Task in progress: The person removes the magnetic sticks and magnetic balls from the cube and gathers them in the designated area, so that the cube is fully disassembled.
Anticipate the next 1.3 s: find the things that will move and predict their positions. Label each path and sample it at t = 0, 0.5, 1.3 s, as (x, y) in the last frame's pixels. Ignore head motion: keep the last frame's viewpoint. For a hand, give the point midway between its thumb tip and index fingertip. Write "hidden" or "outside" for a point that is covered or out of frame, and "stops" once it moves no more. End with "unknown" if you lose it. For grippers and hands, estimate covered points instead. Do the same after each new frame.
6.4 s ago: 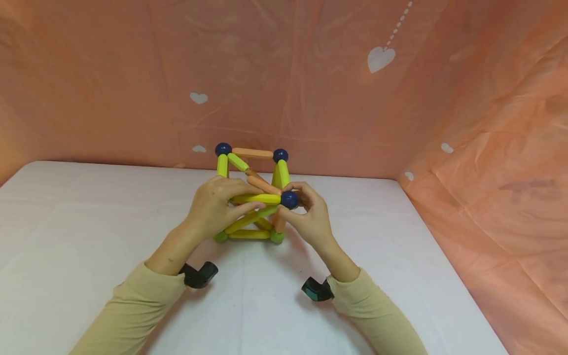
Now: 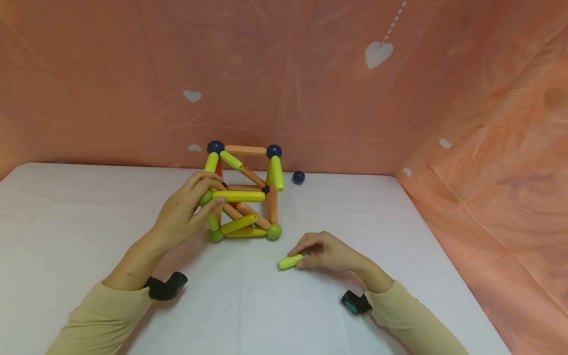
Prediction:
short lime green magnetic stick: (290, 261) (305, 220) (305, 200)
right hand: (290, 262) (306, 220) (305, 199)

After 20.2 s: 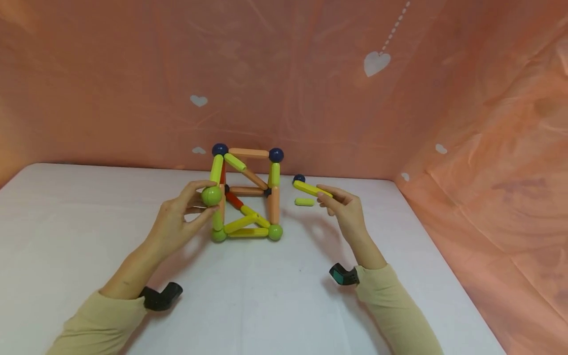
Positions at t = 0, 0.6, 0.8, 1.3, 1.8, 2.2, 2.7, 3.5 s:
long yellow magnetic stick: (312, 189) (336, 189) (342, 189) (352, 188) (354, 195) (348, 200) stops
right hand: (315, 190) (340, 190) (346, 189) (356, 190) (358, 197) (352, 200) (341, 194) (285, 194)

